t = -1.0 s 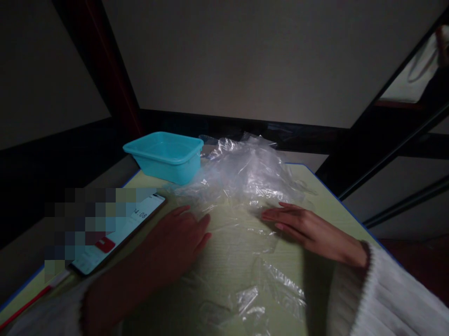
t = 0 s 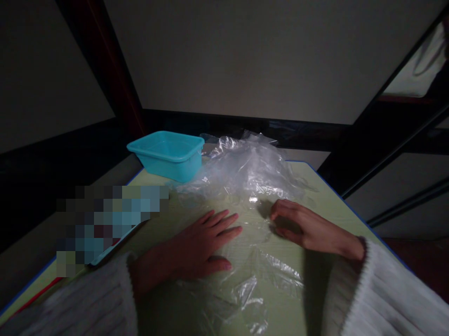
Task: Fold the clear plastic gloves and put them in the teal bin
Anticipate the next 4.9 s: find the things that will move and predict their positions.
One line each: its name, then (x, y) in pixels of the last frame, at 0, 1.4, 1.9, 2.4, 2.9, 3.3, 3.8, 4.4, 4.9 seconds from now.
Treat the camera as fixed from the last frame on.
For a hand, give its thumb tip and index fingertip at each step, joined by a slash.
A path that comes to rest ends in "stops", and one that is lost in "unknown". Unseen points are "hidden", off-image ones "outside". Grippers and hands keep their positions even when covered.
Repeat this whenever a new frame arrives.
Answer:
left hand: (227, 267)/(242, 231) (231, 274)/(244, 235) (232, 278)/(245, 237) (235, 284)/(248, 241) (234, 283)/(249, 239) (231, 255)/(237, 222) (229, 255)/(236, 220) (229, 253)/(238, 219) (230, 258)/(238, 222)
right hand: (277, 230)/(273, 228) (264, 211)/(252, 200) (260, 200)/(250, 190) (248, 204)/(237, 198) (253, 196)/(242, 187) (245, 228)/(233, 209) (253, 225)/(245, 201) (264, 224)/(269, 222) (265, 217)/(272, 218)

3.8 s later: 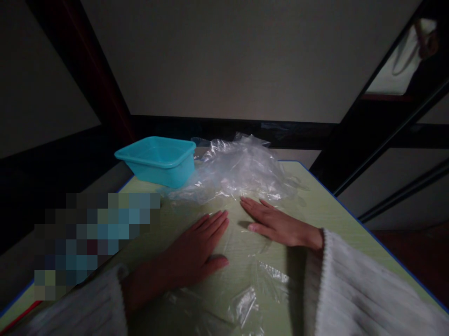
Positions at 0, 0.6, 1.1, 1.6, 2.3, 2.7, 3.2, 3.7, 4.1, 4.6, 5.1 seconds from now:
clear plastic glove: (233, 254) (234, 253) (233, 254) (234, 254) (234, 256) (234, 256) (233, 251) (233, 247) (232, 245) stops
left hand: (224, 261)/(230, 224) (224, 259)/(232, 223) (224, 265)/(232, 226) (230, 284)/(241, 238) (232, 287)/(242, 238) (236, 287)/(245, 239) (237, 259)/(238, 223) (230, 250)/(230, 218) (223, 244)/(224, 214) (246, 306)/(254, 252) (244, 303)/(253, 250)
right hand: (247, 229)/(238, 205) (258, 226)/(263, 224) (258, 220)/(265, 221) (262, 208)/(263, 207) (248, 209)/(251, 206) (248, 208)/(249, 211) (256, 200)/(249, 199) (243, 251)/(232, 216) (270, 228)/(259, 213) (271, 252)/(279, 235) (263, 238)/(271, 241)

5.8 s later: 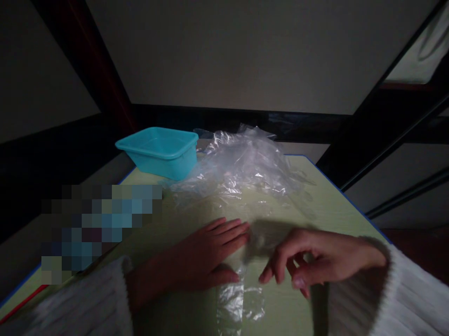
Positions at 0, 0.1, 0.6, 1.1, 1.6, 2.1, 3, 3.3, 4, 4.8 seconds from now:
left hand: (245, 288)/(251, 239) (244, 287)/(250, 238) (244, 286)/(251, 237) (235, 263)/(248, 235) (233, 262)/(248, 236) (234, 261)/(249, 234) (238, 278)/(249, 238) (243, 280)/(253, 236) (232, 265)/(240, 225) (203, 249)/(219, 232)
right hand: (290, 288)/(276, 289) (286, 309)/(267, 310) (301, 283)/(303, 291) (265, 283)/(265, 287) outside/(236, 326) outside/(274, 332) outside outside outside (253, 290)/(231, 247)

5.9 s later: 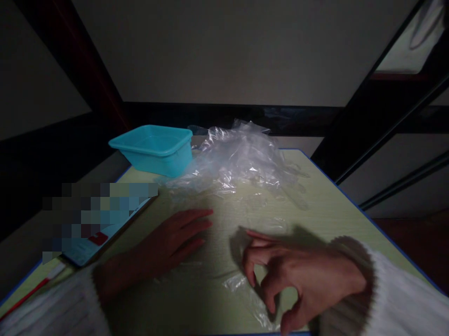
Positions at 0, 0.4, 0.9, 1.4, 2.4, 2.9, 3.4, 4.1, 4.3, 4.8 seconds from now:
clear plastic glove: (226, 239) (225, 241) (225, 239) (224, 239) (225, 237) (223, 230) (224, 230) (224, 228) stops
left hand: (201, 238)/(212, 226) (202, 239)/(211, 232) (202, 236)/(210, 233) (201, 238)/(208, 237) (203, 241)/(208, 242) (203, 248)/(209, 240) (201, 252)/(211, 238) (211, 319)/(236, 264) (209, 325)/(237, 269) (207, 324)/(236, 267)
right hand: outside/(275, 320) (281, 333)/(277, 321) (275, 300)/(281, 303) (269, 280)/(260, 260) (266, 276)/(264, 284) (253, 237)/(259, 235) (254, 224)/(251, 220) (246, 307)/(224, 240) (252, 306)/(223, 250) (273, 304)/(234, 261)

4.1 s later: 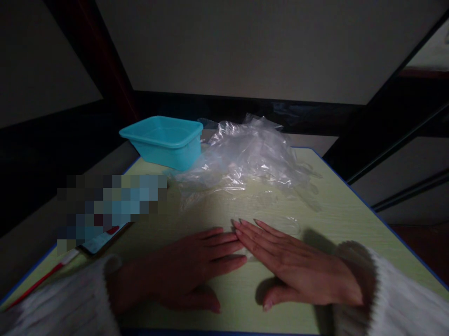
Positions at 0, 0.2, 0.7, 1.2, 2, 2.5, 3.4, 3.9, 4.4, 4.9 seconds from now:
clear plastic glove: (236, 225) (235, 224) (235, 223) (237, 227) (240, 236) (241, 238) stops
left hand: (224, 316)/(248, 261) (222, 321)/(249, 267) (220, 320)/(249, 265) (223, 294)/(244, 245) (230, 261)/(240, 223) (219, 232)/(224, 203) (231, 203)/(236, 192) (230, 204)/(238, 193) (229, 202)/(240, 194) (229, 205)/(238, 201)
right hand: (258, 306)/(235, 236) (264, 305)/(234, 247) (287, 304)/(246, 258) (271, 254)/(249, 217) (271, 240)/(256, 229) (263, 217)/(256, 212) (262, 218)/(257, 219) stops

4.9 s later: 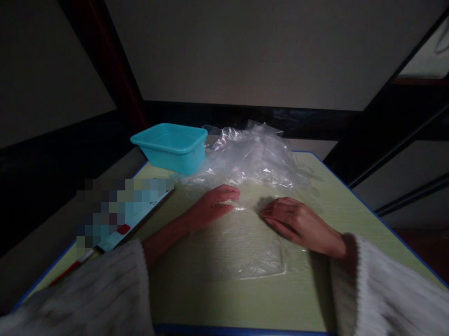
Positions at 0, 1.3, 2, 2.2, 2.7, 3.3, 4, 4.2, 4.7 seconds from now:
clear plastic glove: (242, 240) (241, 242) (241, 243) (242, 243) (241, 243) (241, 243) (243, 245) (244, 247) (245, 257)
left hand: (233, 206)/(242, 204) (221, 206)/(231, 200) (229, 226)/(244, 209) (234, 242)/(243, 211) (231, 243)/(236, 207) (225, 237)/(230, 203) (231, 249)/(236, 254) (233, 257)/(239, 261) (238, 274)/(245, 274)
right hand: (266, 221)/(258, 221) (258, 236)/(247, 223) (259, 247)/(245, 221) (259, 242)/(246, 218) (258, 255)/(243, 224) (267, 235)/(252, 210) (270, 224)/(254, 214) (268, 224)/(251, 212) (268, 225)/(248, 209)

